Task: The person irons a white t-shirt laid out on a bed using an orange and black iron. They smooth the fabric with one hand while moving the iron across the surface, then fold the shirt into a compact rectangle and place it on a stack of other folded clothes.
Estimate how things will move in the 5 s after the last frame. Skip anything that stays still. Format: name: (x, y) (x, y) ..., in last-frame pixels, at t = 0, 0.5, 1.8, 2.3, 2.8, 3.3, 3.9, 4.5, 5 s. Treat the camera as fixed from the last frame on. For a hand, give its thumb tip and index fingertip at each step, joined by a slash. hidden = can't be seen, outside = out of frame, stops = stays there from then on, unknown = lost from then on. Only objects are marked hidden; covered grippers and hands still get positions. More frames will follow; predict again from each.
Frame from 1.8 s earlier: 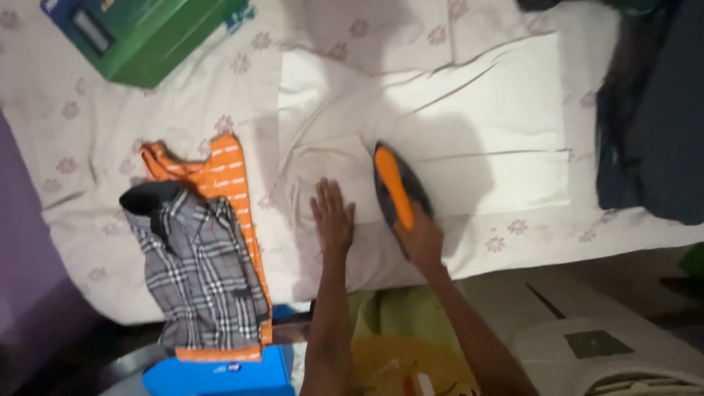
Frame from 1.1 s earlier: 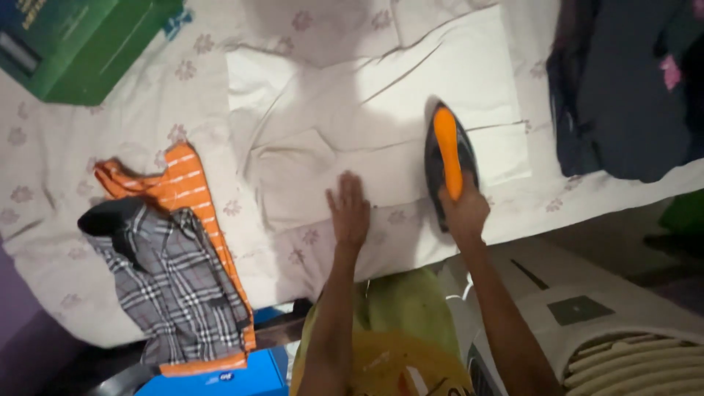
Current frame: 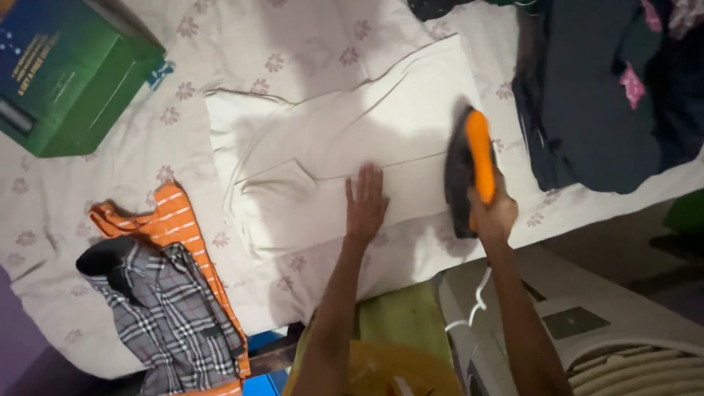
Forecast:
orange and black iron: (473, 168) (442, 135) (396, 138) (332, 150) (294, 176) (276, 155) (365, 188) (344, 216) (316, 230)
white t-shirt: (347, 152) (347, 152) (347, 152) (336, 159) (325, 158) (334, 163) (336, 163) (349, 159) (349, 159)
left hand: (388, 198)/(378, 169) (374, 134)/(368, 111) (288, 149)/(283, 110) (238, 169)/(222, 139) (187, 164)/(180, 159) (191, 164)/(188, 160) (255, 187)/(249, 171) (281, 261)/(278, 240) (254, 264)/(229, 247)
right hand: (469, 189)/(490, 167) (447, 149)/(462, 120) (398, 146)/(395, 114) (322, 166)/(313, 134) (282, 187)/(258, 161) (259, 176)/(242, 147) (338, 215)/(337, 180) (330, 249)/(323, 215) (307, 259)/(294, 232)

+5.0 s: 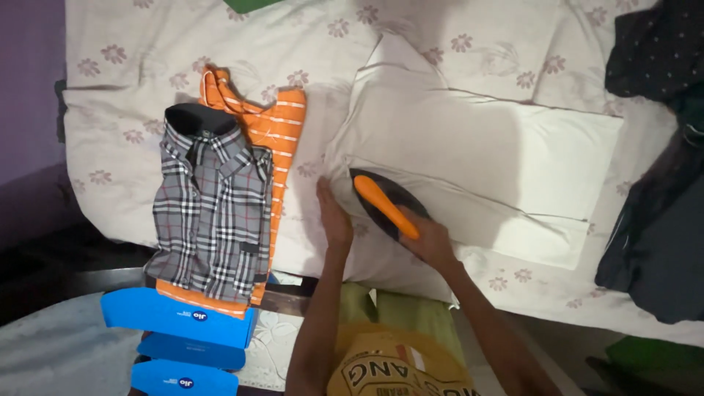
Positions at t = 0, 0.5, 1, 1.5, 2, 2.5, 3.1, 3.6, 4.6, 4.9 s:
orange and black iron: (389, 206) (415, 185) (520, 160) (605, 193) (655, 221) (636, 230) stops
white t-shirt: (468, 171) (468, 171) (468, 171) (468, 171) (468, 171) (473, 184) (458, 195) (456, 207) stops
left hand: (336, 207)/(326, 178) (345, 164)/(344, 136) (399, 130)/(397, 96) (515, 180)/(534, 154) (489, 123)/(511, 92) (425, 132)/(437, 116) (393, 213)/(407, 192) (377, 171)/(371, 147) (334, 195)/(331, 188) (342, 192)/(338, 177)
right hand: (401, 232)/(404, 202) (417, 208)/(427, 180) (528, 182)/(545, 160) (625, 210)/(650, 192) (665, 171)/outside (618, 167)/(614, 156) (542, 232)/(555, 211) (386, 191)/(392, 183) (390, 198)/(392, 193) (392, 197)/(397, 188)

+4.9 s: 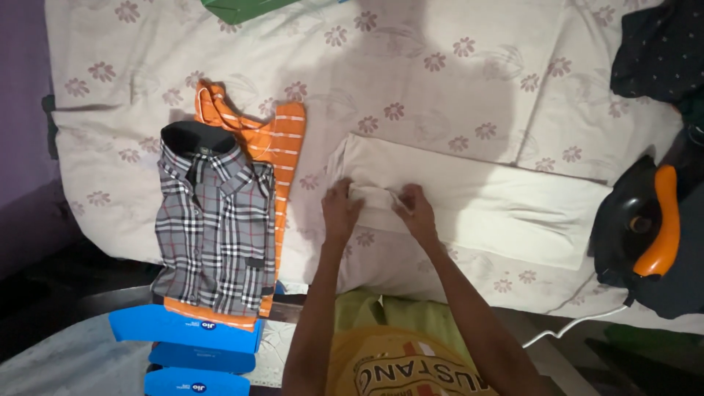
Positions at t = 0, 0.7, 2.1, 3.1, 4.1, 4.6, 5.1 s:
orange and black iron: (639, 223) (639, 223) (554, 227) (499, 192) (418, 196) (394, 202) (367, 190)
left hand: (353, 196)/(350, 181) (503, 238)/(529, 216) (482, 233)/(501, 206) (521, 215)/(500, 186) (435, 223)/(414, 192) (415, 223)/(393, 195) (384, 217)/(360, 193)
right hand: (402, 198)/(407, 189) (588, 231)/(599, 220) (564, 242)/(579, 238) (528, 233)/(536, 211) (478, 219)/(483, 193) (451, 229)/(444, 199) (449, 231)/(442, 199)

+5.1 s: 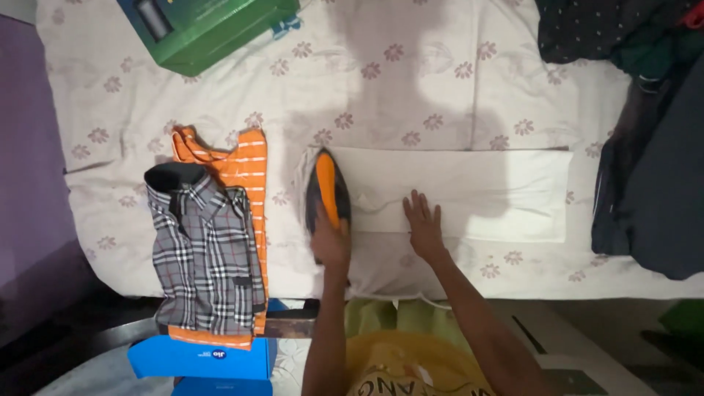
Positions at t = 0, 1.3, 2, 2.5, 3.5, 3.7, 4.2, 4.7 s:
orange and black iron: (327, 200) (482, 196) (576, 189) (600, 224) stops
white t-shirt: (436, 195) (436, 195) (436, 195) (436, 195) (381, 187) (366, 185) (365, 189) (384, 197)
left hand: (345, 222)/(316, 204) (492, 222)/(477, 193) (606, 207)/(578, 183) (558, 179)/(568, 160) (375, 163)/(378, 162) (323, 167)/(324, 161) (329, 201)/(301, 183) (323, 225)/(315, 201)
right hand: (420, 227)/(406, 198) (554, 207)/(572, 196) (643, 248)/(629, 242) (578, 237)/(579, 225) (375, 217)/(384, 194) (346, 223)/(349, 197) (411, 202)/(422, 203) (435, 206)/(446, 200)

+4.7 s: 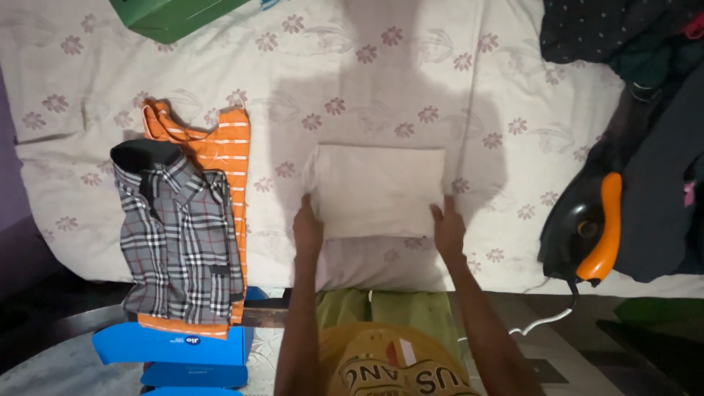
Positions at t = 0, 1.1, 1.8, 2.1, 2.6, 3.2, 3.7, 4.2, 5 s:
orange and black iron: (584, 228) (597, 230) (426, 215) (427, 195) (394, 192) (348, 199) (380, 188) (435, 184) (561, 252)
left hand: (315, 220)/(307, 194) (550, 249)/(552, 221) (449, 235)/(428, 215) (445, 208)/(427, 189) (410, 207)/(391, 192) (367, 209)/(340, 195) (395, 204)/(372, 188) (448, 199)/(429, 181) (435, 187)/(420, 166)
right hand: (431, 206)/(442, 200) (600, 248)/(647, 243) (430, 246)/(437, 240) (421, 219)/(433, 214) (388, 223)/(399, 213) (352, 226)/(358, 214) (376, 215)/(384, 206) (424, 217)/(436, 206) (544, 270)/(557, 267)

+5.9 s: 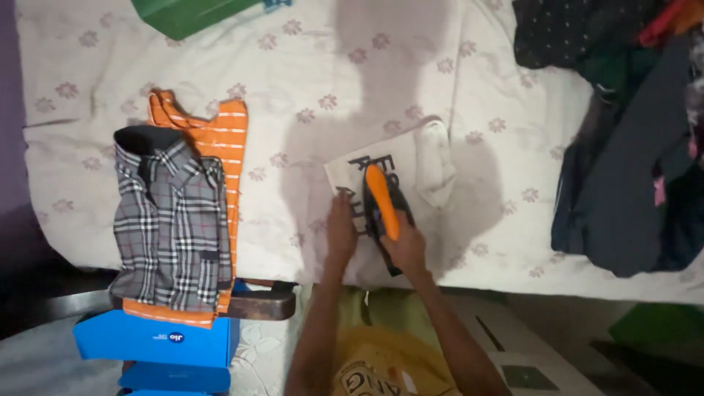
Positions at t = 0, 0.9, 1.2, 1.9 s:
orange and black iron: (386, 215) (481, 191) (499, 194) (457, 205)
white t-shirt: (391, 178) (391, 178) (397, 178) (198, 249)
left hand: (346, 224)/(344, 195) (359, 213)/(349, 191) (360, 203)/(356, 198) (205, 284)/(189, 263)
right hand: (382, 236)/(394, 210) (483, 203)/(499, 189) (476, 209)/(512, 203) (277, 177)/(275, 172)

